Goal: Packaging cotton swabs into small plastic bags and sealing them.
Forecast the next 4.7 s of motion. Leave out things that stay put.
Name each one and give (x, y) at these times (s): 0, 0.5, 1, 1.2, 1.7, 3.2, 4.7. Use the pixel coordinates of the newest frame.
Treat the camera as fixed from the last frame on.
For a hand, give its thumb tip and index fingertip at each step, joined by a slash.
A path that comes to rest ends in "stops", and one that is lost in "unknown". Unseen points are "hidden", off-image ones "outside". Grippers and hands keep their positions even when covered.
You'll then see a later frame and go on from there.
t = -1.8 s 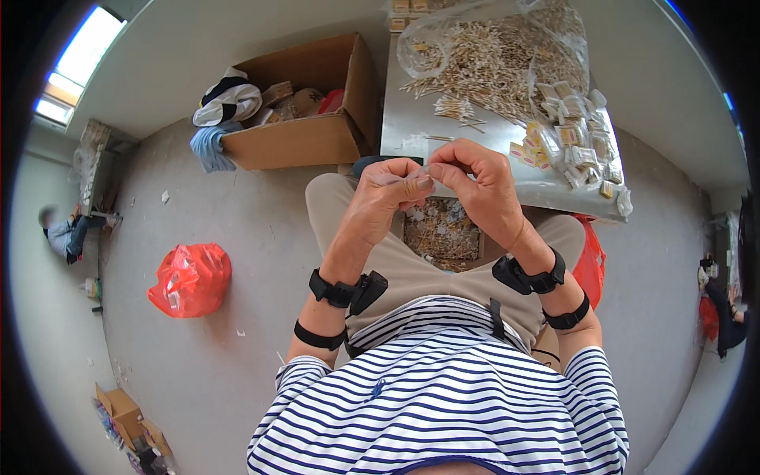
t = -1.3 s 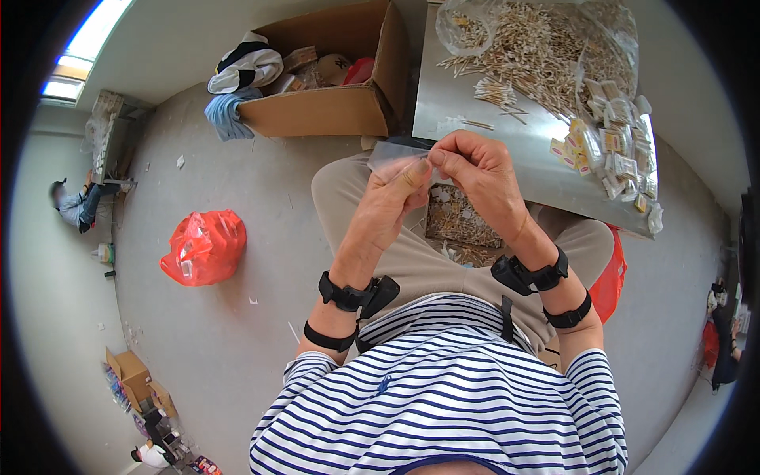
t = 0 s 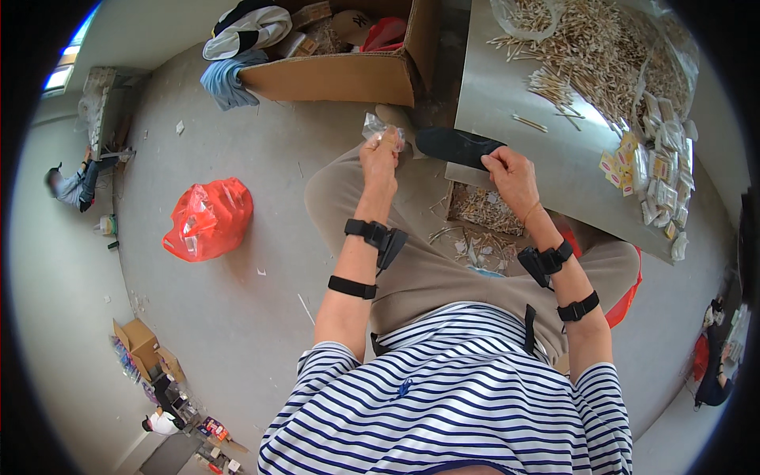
small clear plastic bag: (380, 129) (394, 130) (407, 131) (409, 130) (420, 137) (434, 142) (434, 142)
row of cotton swabs: (530, 122) (530, 122) (530, 122) (530, 122) (530, 122) (526, 122) (528, 147)
left hand: (394, 125)/(396, 137) (409, 125)/(411, 140) (423, 131)/(420, 135) (428, 134)/(420, 137) (441, 141)/(429, 142) (506, 126)/(510, 120) (508, 148)/(512, 146)
right hand: (484, 158)/(488, 161) (485, 161)/(492, 166) (484, 160)/(491, 165) (484, 161)/(491, 165) (483, 159)/(489, 162) (530, 128)/(532, 125) (551, 92)/(552, 82)

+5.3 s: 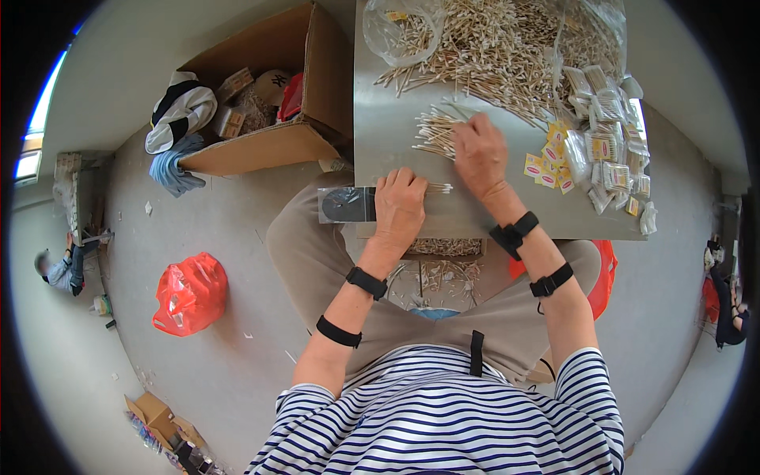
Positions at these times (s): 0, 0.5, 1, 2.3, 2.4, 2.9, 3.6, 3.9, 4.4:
row of cotton swabs: (435, 188) (433, 189) (433, 187) (423, 184) (424, 186) (424, 196) (425, 200) (422, 197) (428, 200)
left hand: (419, 192)/(423, 189) (420, 191)/(424, 187) (420, 191)/(424, 188) (413, 195)/(413, 186) (405, 212)/(405, 197) (432, 243)/(421, 201) stops
right hand: (456, 136)/(458, 135) (443, 160)/(445, 159) (442, 168)/(442, 166) (441, 197)/(439, 193) (441, 197)/(439, 193) (436, 200)/(433, 196) (439, 176)/(438, 175) (434, 193)/(431, 190) (447, 173)/(448, 170)

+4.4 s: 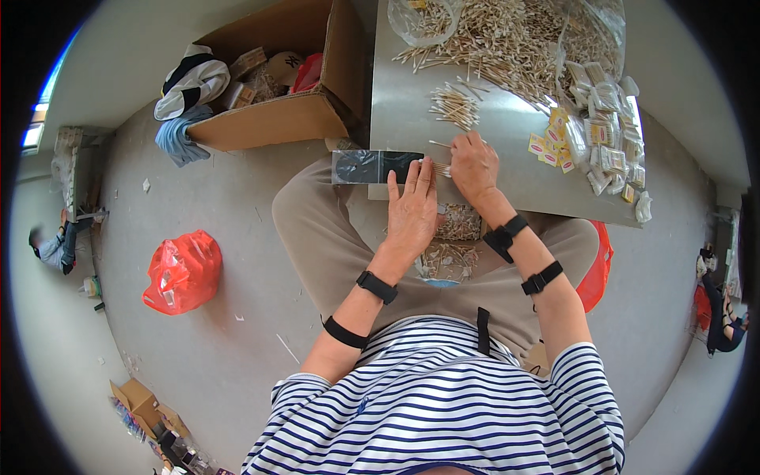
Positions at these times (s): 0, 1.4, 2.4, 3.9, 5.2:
right hand: (455, 147)/(456, 145) (451, 159)/(448, 148) (463, 144)/(463, 140) (456, 131)/(456, 131) (448, 132)/(447, 131)

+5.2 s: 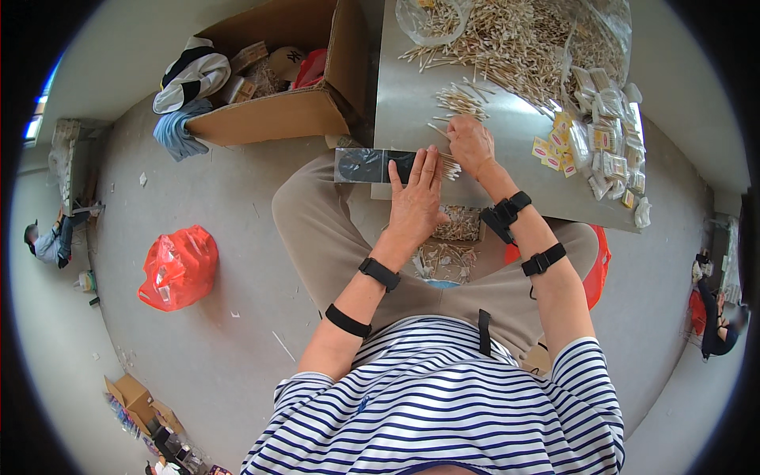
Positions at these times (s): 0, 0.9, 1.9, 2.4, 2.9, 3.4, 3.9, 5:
row of cotton swabs: (443, 166) (441, 166) (442, 167) (442, 162) (441, 162) (443, 162) (438, 164) (422, 162)
left hand: (442, 219)/(440, 157) (441, 219)/(437, 157) (442, 218)/(439, 158) (441, 217)/(438, 157) (440, 218)/(437, 157) (437, 214)/(438, 157) (429, 209)/(435, 155) (418, 210)/(415, 142)
right hand: (452, 133)/(451, 132) (452, 134)/(453, 131) (451, 133)/(449, 131) (450, 145)/(446, 141) (454, 153)/(447, 147) (456, 189)/(459, 147) (437, 198)/(448, 146) (422, 198)/(435, 147)

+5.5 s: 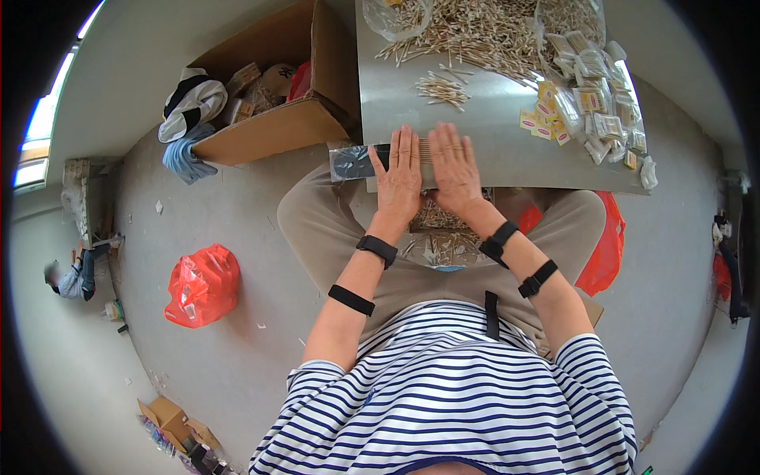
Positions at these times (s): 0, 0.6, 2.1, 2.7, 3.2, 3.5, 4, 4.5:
small clear plastic bag: (349, 163) (349, 163) (341, 158) (335, 163) (330, 165) (349, 165) (359, 164) (349, 164)
row of cotton swabs: (423, 152) (428, 150) (412, 155) (385, 157) (378, 159) (376, 160) stops
left hand: (417, 189)/(413, 133) (415, 186)/(414, 135) (384, 158)/(366, 154) (376, 154)/(367, 156) (338, 133)/(329, 143) (358, 134)/(355, 152) (359, 143)/(362, 138) (341, 151)/(332, 152)
right hand: (434, 187)/(436, 131) (442, 178)/(446, 128) (418, 196)/(418, 136) (394, 198)/(391, 143) (376, 206)/(385, 139) (372, 208)/(384, 141) (369, 208)/(372, 141) (502, 138)/(528, 120)

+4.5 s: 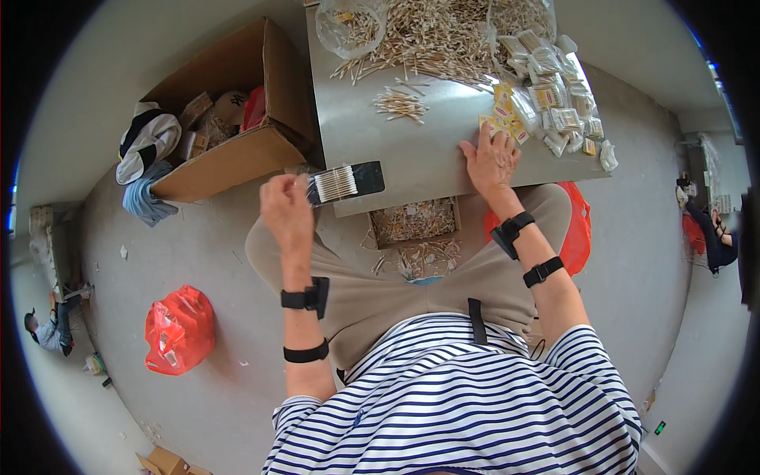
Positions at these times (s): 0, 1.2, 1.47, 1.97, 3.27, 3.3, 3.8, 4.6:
small clear plastic bag: (313, 190) (313, 189) (313, 189) (313, 189) (317, 187) (319, 186) (328, 185) (331, 184)
yellow paper label: (488, 126) (415, 181) (425, 187) (432, 192) (363, 174) (362, 174) (352, 178) (342, 182)
left hand: (304, 178)/(295, 180) (411, 204)/(407, 182) (418, 196)/(417, 191) (422, 198)/(421, 195) (305, 169)/(307, 183) (307, 167)/(310, 184) (314, 162)/(317, 182) (314, 162)/(317, 184)
right hand: (460, 144)/(484, 124) (442, 177)/(450, 176) (429, 196)/(437, 210) (432, 195)/(434, 211) (367, 169)/(372, 169) (366, 169)/(371, 170) (355, 173)/(361, 175) (348, 176)/(356, 178)

